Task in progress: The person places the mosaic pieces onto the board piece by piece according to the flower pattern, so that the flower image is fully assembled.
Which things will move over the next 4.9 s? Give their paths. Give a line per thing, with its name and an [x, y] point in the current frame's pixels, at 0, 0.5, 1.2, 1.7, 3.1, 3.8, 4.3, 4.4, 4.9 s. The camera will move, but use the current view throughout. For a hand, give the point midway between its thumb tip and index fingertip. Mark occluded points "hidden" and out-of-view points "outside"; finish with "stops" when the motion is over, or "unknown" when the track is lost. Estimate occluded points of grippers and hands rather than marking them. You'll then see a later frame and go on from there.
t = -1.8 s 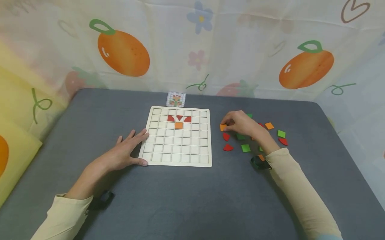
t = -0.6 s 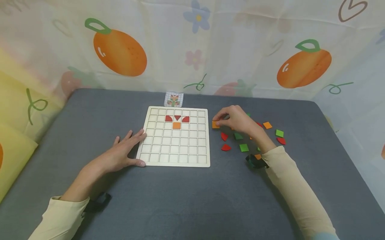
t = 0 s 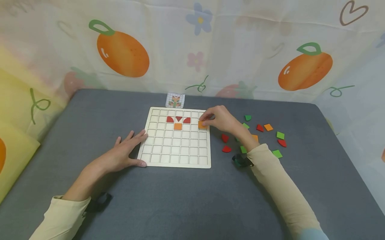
orange square tile: [202, 125] [192, 124] [186, 127] stops
right hand: [197, 123] [187, 122] [181, 125] [181, 125] [195, 122] [223, 124] [230, 127] [230, 127] [228, 124]

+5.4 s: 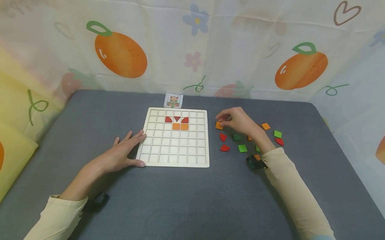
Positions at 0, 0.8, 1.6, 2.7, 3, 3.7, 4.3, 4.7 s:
orange square tile: [220, 125] [201, 124] [182, 124] [168, 126] stops
right hand: [214, 122] [195, 121] [176, 121] [163, 124] [162, 124] [170, 123] [187, 121] [203, 120]

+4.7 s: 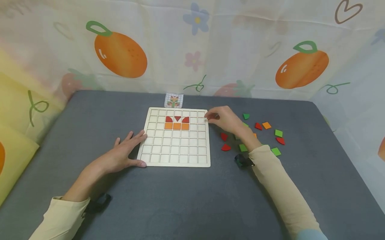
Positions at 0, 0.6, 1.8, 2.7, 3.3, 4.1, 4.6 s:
orange square tile: [266, 125] hidden [267, 124] [260, 122] [246, 119] [221, 121] [212, 122]
right hand: [204, 119] [233, 118] [262, 125] [257, 120] [242, 117] [217, 119] [208, 120]

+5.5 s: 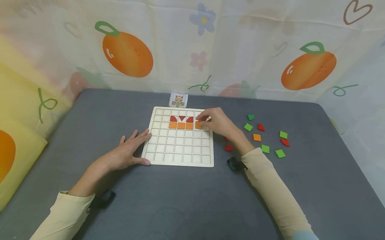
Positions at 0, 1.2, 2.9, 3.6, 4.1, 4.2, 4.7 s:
orange square tile: [199, 125] [180, 132] stops
right hand: [194, 122] [176, 129] [202, 122] [244, 115] [246, 117] stops

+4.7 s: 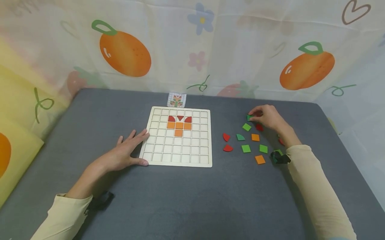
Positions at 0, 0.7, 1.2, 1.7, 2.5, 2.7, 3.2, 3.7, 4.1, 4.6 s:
dark green quarter-circle tile: [249, 118] [244, 118] [230, 118] [217, 123] [197, 129] [192, 132] [187, 133] stops
right hand: [245, 118] [241, 116] [226, 117] [215, 122] [194, 128] [189, 130] [183, 132] stops

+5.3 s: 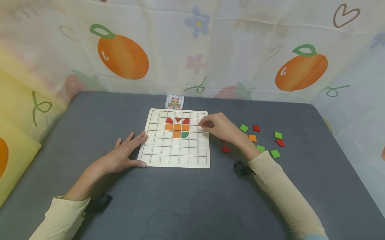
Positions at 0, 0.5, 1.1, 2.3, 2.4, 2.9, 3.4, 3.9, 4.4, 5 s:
dark green quarter-circle tile: [238, 138] [238, 138] [237, 137] [235, 135] [233, 135] [223, 130] [214, 131] [204, 130] [193, 129] [179, 131]
right hand: [197, 129] [219, 130] [231, 137] [230, 136] [229, 136] [219, 129] [210, 128] [201, 126] [188, 125] [172, 126]

